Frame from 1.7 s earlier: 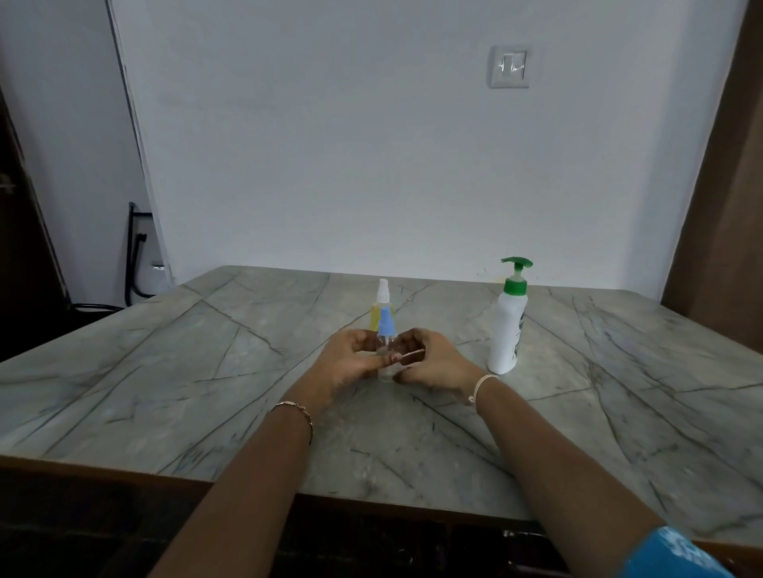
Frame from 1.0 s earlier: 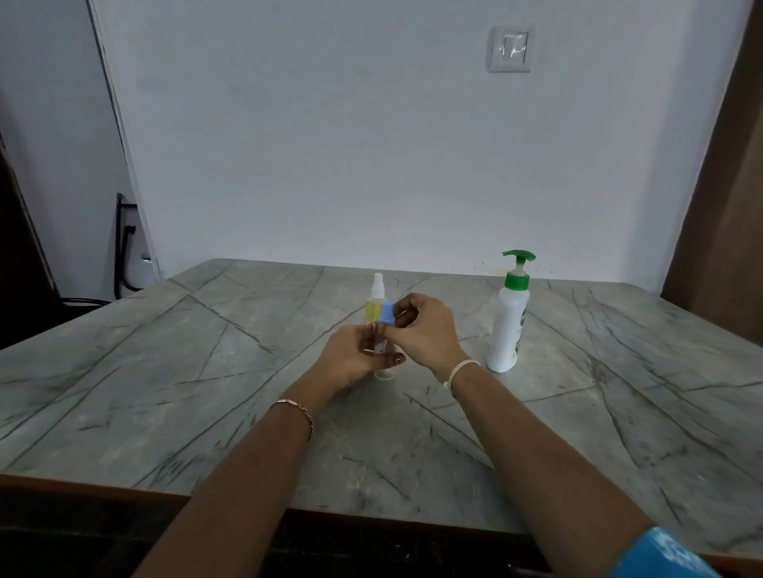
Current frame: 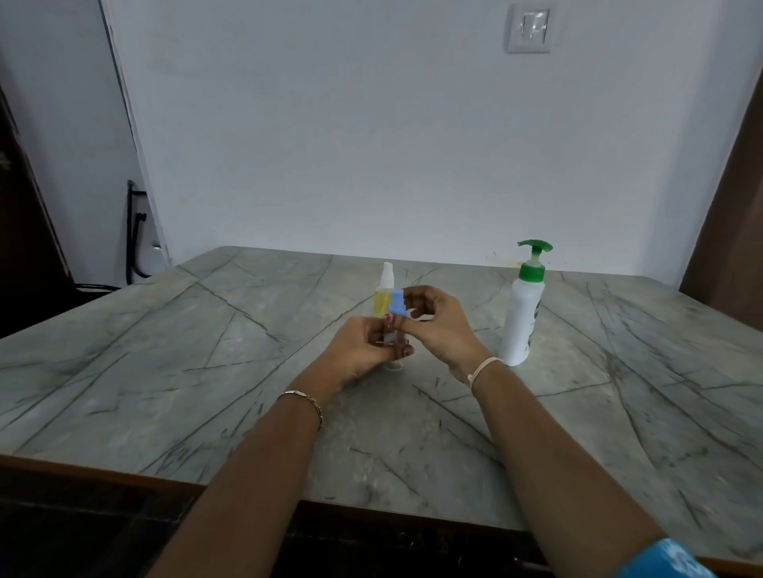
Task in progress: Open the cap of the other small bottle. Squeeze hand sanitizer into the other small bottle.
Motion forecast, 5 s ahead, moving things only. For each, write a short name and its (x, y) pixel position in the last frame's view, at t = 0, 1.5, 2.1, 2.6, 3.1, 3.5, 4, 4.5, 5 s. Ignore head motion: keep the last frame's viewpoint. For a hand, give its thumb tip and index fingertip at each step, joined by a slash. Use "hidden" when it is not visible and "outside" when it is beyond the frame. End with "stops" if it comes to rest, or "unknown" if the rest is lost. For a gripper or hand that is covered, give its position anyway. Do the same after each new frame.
small clear plastic bottle: (395, 344) (353, 331) (354, 328) (355, 328) (358, 330) (364, 330) (420, 341) (451, 335) (456, 334)
blue spray cap with tube: (397, 304) (420, 301) (402, 324) stops
left hand: (411, 351)/(406, 336) (373, 336)/(351, 321) (373, 332)/(351, 316) (376, 332)/(351, 315) (375, 340)/(354, 316) (383, 341)/(360, 319) (438, 353)/(418, 327) (468, 347)/(450, 322) (474, 346)/(454, 318)
right hand: (387, 316)/(395, 298) (411, 305)/(416, 297) (397, 331)/(404, 321) (395, 333)/(403, 321) (412, 318)/(419, 308) (425, 316)/(437, 316) (527, 280)/(513, 280) (490, 285)/(556, 240) (497, 303)/(543, 223)

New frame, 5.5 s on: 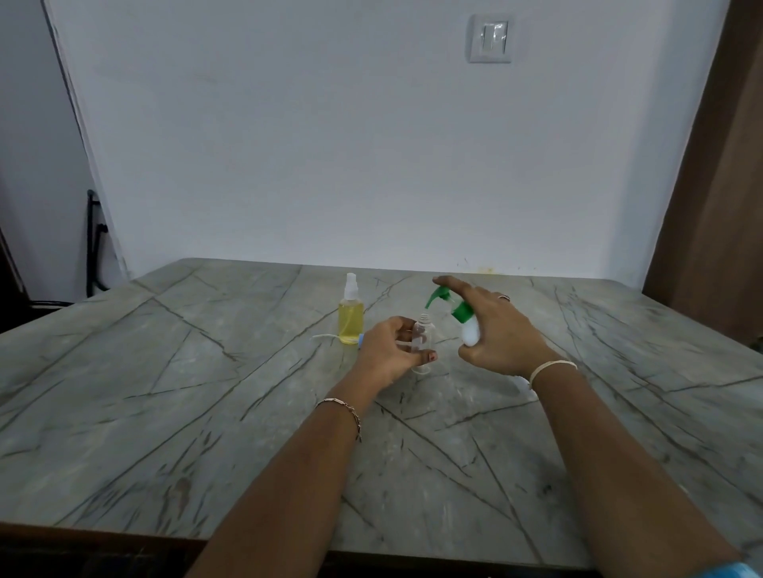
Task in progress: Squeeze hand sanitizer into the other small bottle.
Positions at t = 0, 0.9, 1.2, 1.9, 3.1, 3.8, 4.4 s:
left hand: (437, 356)/(421, 329) (440, 338)/(423, 317) (443, 339)/(427, 321) (441, 340)/(429, 321) (434, 326)/(430, 318) stops
right hand: (461, 344)/(439, 274) (460, 347)/(433, 291) (461, 352)/(432, 293) (453, 356)/(431, 299) (454, 354)/(433, 276) (453, 352)/(426, 289) (451, 352)/(431, 297)

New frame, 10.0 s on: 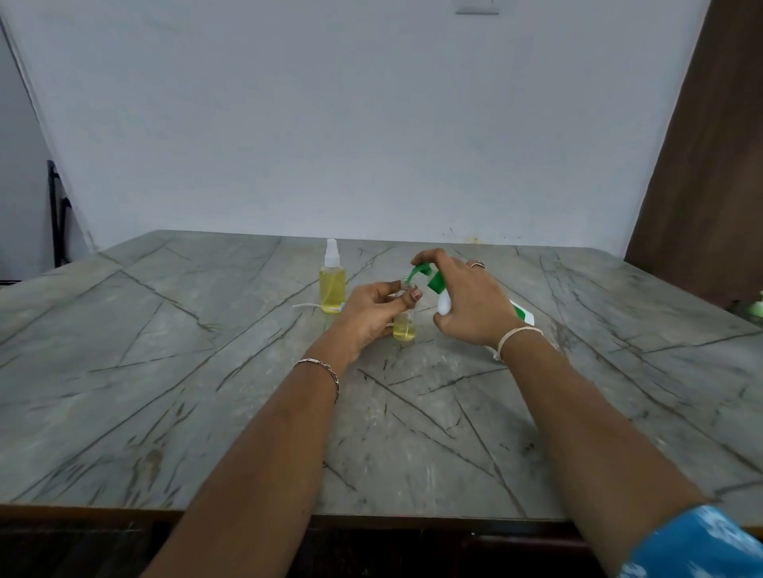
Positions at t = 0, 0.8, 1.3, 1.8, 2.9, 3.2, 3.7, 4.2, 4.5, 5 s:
right hand: (439, 314)/(419, 263) (438, 314)/(418, 260) (437, 314)/(418, 263) (439, 313)/(414, 257) (442, 314)/(413, 243) (440, 313)/(418, 261) (441, 314)/(418, 258) (440, 313)/(411, 243) (438, 314)/(417, 263) (437, 314)/(418, 261)

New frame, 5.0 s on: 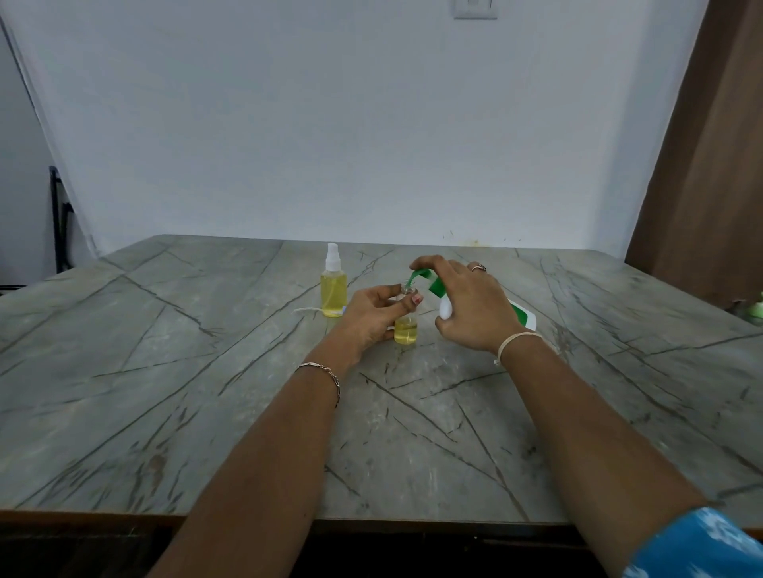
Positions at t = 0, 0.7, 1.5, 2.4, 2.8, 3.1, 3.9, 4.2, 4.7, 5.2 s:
left hand: (419, 296)/(413, 290) (420, 343)/(413, 294) (424, 335)/(410, 292) stops

